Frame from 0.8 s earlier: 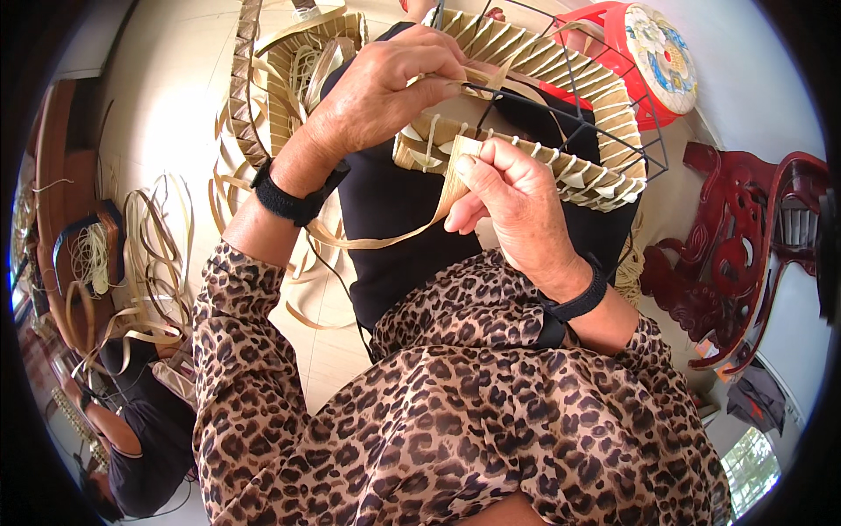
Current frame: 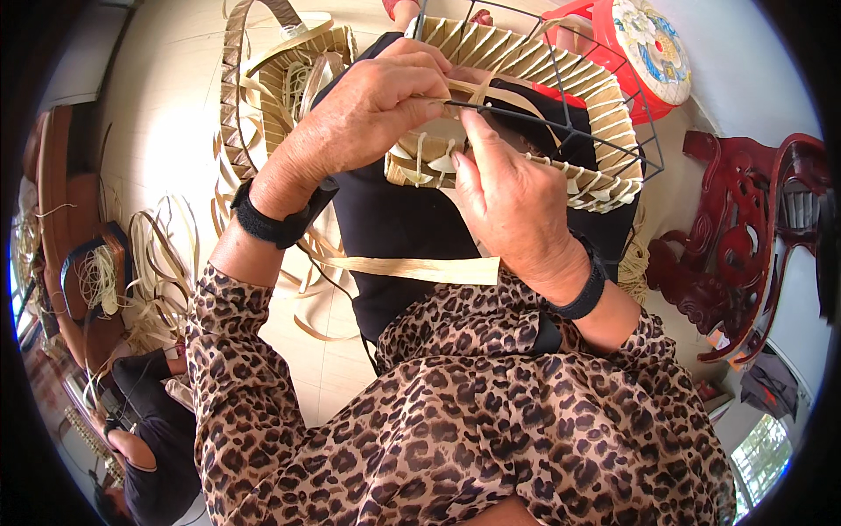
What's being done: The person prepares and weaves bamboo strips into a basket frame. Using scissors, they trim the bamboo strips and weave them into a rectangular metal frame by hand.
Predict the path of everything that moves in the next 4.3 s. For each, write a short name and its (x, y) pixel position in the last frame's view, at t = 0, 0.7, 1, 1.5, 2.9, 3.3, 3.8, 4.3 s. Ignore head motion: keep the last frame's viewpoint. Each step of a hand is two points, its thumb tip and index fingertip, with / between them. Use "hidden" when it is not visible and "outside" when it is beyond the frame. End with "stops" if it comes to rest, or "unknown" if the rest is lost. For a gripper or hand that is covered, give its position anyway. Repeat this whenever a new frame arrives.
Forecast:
tan bamboo weaving strip: (484, 87) (521, 44) (514, 33) (430, 142) (571, 69) (500, 56) (545, 82) (559, 84)
left hand: (447, 94)/(446, 88) (428, 92)/(437, 86) (423, 97)/(423, 95) (418, 105)/(426, 97) (444, 105)/(454, 90) (451, 112)/(453, 95) (449, 108)/(463, 81) (444, 116)/(460, 96)
right hand: (472, 150)/(476, 105) (445, 141)/(458, 114) (423, 130)/(435, 129) (475, 262)/(489, 267) unknown

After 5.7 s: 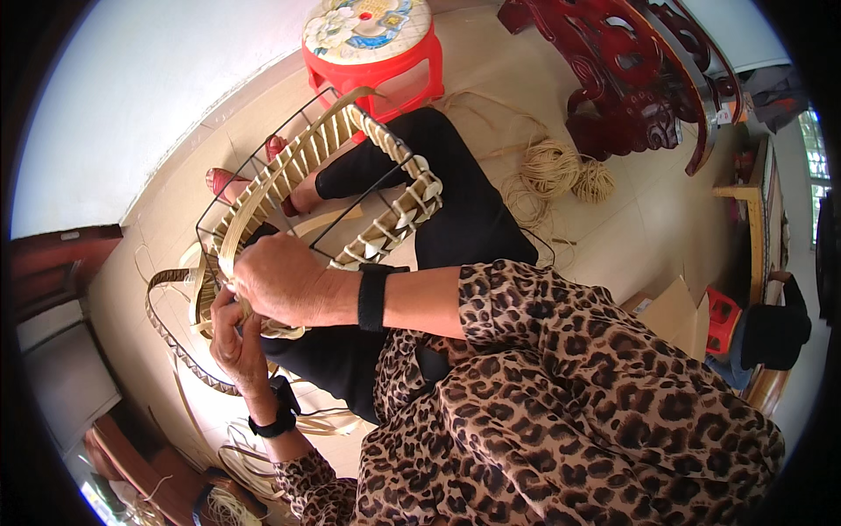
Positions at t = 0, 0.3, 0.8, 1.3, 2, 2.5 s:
rectangular wire basket frame with woven strips: (322, 204) (307, 217) (295, 228) (290, 225) (295, 234) (291, 244)
tan bamboo weaving strip: (263, 184) (256, 186) (234, 183) (228, 177) (234, 163) (325, 197)
left hand: (265, 300)/(256, 299) (250, 333)/(247, 337) (228, 333)/(227, 316) (216, 335)/(226, 331) (229, 336)/(236, 336) (236, 328)/(245, 338)
right hand: (256, 279)/(269, 274) (238, 324)/(247, 316) (222, 332)/(223, 325) (211, 328)/(211, 322) (214, 252)/(226, 268) (435, 26)/(418, 30)

